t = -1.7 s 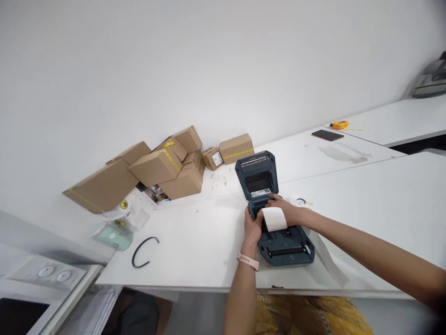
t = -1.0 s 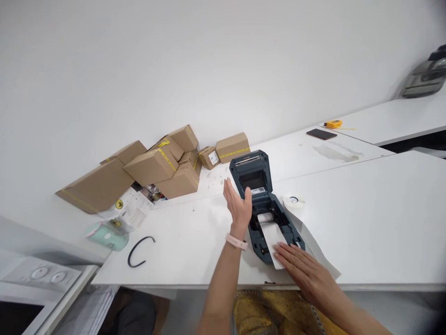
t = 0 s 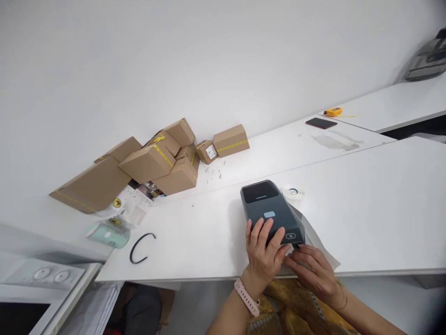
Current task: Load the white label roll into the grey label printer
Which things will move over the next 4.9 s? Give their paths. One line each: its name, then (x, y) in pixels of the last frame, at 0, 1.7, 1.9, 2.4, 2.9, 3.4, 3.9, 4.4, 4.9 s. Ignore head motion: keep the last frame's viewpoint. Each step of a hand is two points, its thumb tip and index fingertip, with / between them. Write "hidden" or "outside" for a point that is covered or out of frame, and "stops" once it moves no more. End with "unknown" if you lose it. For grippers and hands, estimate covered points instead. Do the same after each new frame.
torn piece of white paper: hidden (285, 256) (286, 255) (300, 272) (270, 272) (229, 251) (227, 235) (260, 248) (269, 218)
left hand: (285, 244)/(283, 230) (270, 272)/(284, 280) (288, 254)/(307, 268) (310, 266)/(327, 284) (276, 260)/(300, 289) (233, 240)/(244, 237) (232, 225)/(244, 222) (269, 246)/(281, 265) (282, 210)/(292, 221)
right hand: (298, 262)/(282, 258) (294, 224)/(278, 216) (298, 224)/(279, 217) (294, 225)/(279, 215) (291, 227)/(278, 217) (278, 235)/(272, 224) (272, 193)/(261, 182) (258, 141)/(251, 148) (299, 191)/(286, 189)

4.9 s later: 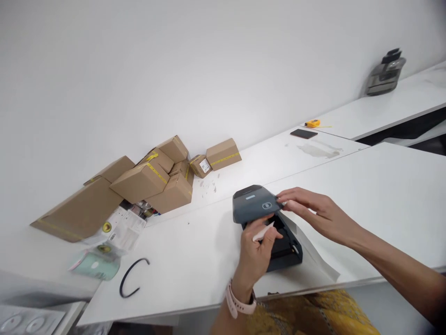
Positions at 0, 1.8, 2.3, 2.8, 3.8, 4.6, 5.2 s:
grey label printer: (266, 227) (260, 216) stops
small white paper roll with black core: (260, 225) (260, 225) (261, 224) (261, 223) (245, 229) (262, 276) (257, 260)
torn piece of white paper: (263, 233) (318, 208) (317, 222) stops
left hand: (274, 224)/(285, 234) (247, 213)/(257, 220) (264, 226)/(260, 220) (263, 223)/(259, 218) (245, 226)/(250, 219) (252, 263)/(268, 252) (265, 262)/(259, 240)
right hand: (287, 203)/(276, 201) (322, 208)/(317, 210) (322, 212)/(316, 210) (264, 206)/(264, 191) (262, 212)/(262, 205) (261, 213)/(262, 205) (266, 262)/(254, 242)

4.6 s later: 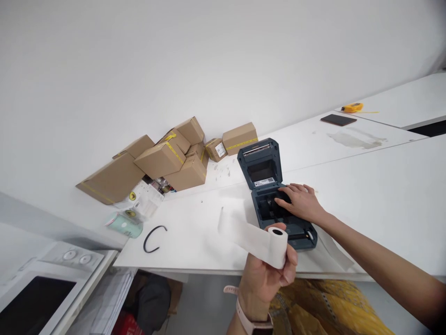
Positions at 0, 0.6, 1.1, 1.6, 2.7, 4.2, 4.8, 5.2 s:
small white paper roll with black core: (277, 248) (273, 234) (290, 228) (294, 232) (276, 222) (280, 222) (280, 225) (280, 226)
left hand: (267, 235)/(284, 229) (279, 238)/(275, 218) (292, 237)/(285, 249) (296, 242)/(281, 251) (268, 221)/(268, 214) (276, 227)/(271, 216) (280, 232)/(271, 219) (283, 233)/(274, 219)
right hand: (277, 198)/(279, 191) (282, 236)/(271, 218) (296, 235)/(291, 221) (301, 237)/(292, 228) (292, 221)/(285, 209) (295, 226)/(296, 238) (295, 225)/(291, 234) (296, 228)/(297, 239)

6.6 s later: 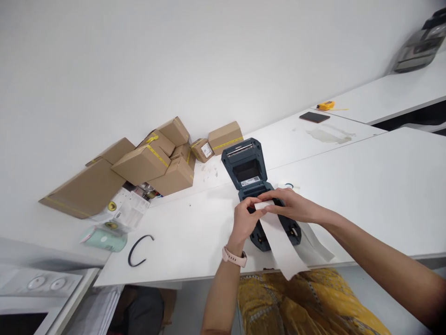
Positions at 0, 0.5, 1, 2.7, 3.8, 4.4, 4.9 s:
grey label printer: (260, 196) (260, 196) (260, 196) (260, 196) (260, 196) (260, 196) (267, 206)
small white paper roll with black core: (264, 207) (264, 209) (262, 195) (264, 206) (262, 209) (262, 209) hidden
left hand: (267, 208)/(263, 202) (258, 209)/(259, 203) (256, 205)/(256, 195) (251, 205)/(252, 197) (266, 237)/(258, 217) (271, 251)/(279, 242) (266, 251)/(277, 245)
right hand: (264, 207)/(259, 200) (263, 210)/(254, 203) (263, 198)/(253, 192) (254, 206)/(256, 203) (287, 249)/(269, 237) (261, 138)/(255, 135) (277, 191)/(269, 190)

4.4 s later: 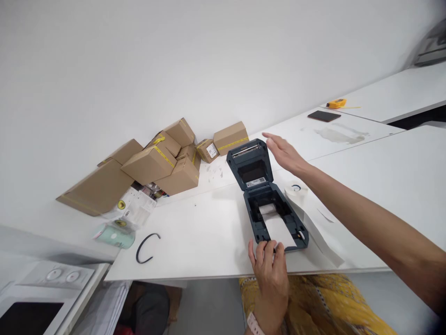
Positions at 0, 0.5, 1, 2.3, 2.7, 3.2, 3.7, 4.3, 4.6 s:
grey label printer: (268, 201) (273, 210) (274, 213) stops
left hand: (277, 254)/(285, 245) (272, 253)/(283, 248) (272, 253)/(284, 252) (260, 229)/(248, 218) (262, 229)/(250, 218) (273, 255)/(283, 270) (284, 257)/(294, 275) (278, 251)/(288, 261) (269, 257)/(285, 278)
right hand: (267, 139)/(261, 135) (283, 194)/(275, 192) (290, 224)/(281, 215) (287, 230)/(282, 209) (288, 225)/(295, 200) (301, 242)/(287, 223) (299, 242)/(288, 222) (299, 242)/(288, 223) (284, 240)/(278, 224)

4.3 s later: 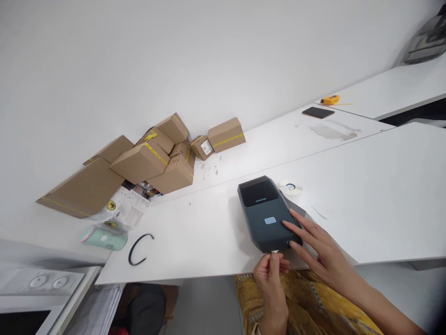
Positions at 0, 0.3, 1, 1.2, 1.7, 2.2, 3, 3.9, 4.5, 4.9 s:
grey label printer: (269, 214) (269, 214) (268, 212) (267, 211) (264, 202) stops
small white paper roll with black core: hidden hidden hidden (261, 215) (261, 215) (261, 215) (260, 210) (323, 193) (315, 194) (315, 194)
large white label roll: (291, 190) (291, 190) (291, 190) (291, 190) (291, 190) (291, 190) (291, 190) (291, 190) (291, 190) (303, 186)
left hand: (273, 250)/(283, 259) (264, 257)/(280, 277) (247, 231)/(240, 215) (226, 219)/(226, 207) (252, 199)/(241, 190) (251, 199)/(236, 190) (246, 202)/(233, 189) stops
right hand: (294, 241)/(283, 222) (279, 239)/(273, 223) (282, 233)/(280, 206) (274, 210)/(268, 187) (242, 138)/(242, 132) (244, 142)/(245, 123) (262, 206)/(260, 207) (324, 196)/(324, 190) (304, 193)/(297, 174) (302, 191)/(300, 173)

